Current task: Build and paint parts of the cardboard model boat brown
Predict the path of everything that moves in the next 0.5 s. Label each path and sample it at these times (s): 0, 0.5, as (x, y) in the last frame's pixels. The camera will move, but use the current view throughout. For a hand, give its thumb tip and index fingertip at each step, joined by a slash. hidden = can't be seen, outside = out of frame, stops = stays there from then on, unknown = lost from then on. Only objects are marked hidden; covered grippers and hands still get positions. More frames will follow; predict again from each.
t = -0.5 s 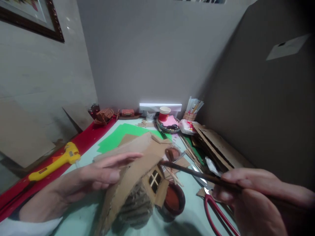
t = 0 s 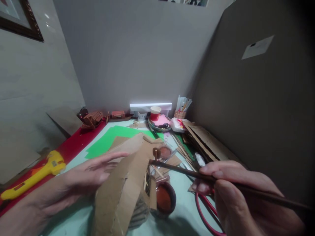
cardboard model boat: (126, 187) (132, 183)
left hand: (111, 173)/(128, 155) (117, 184)/(128, 148)

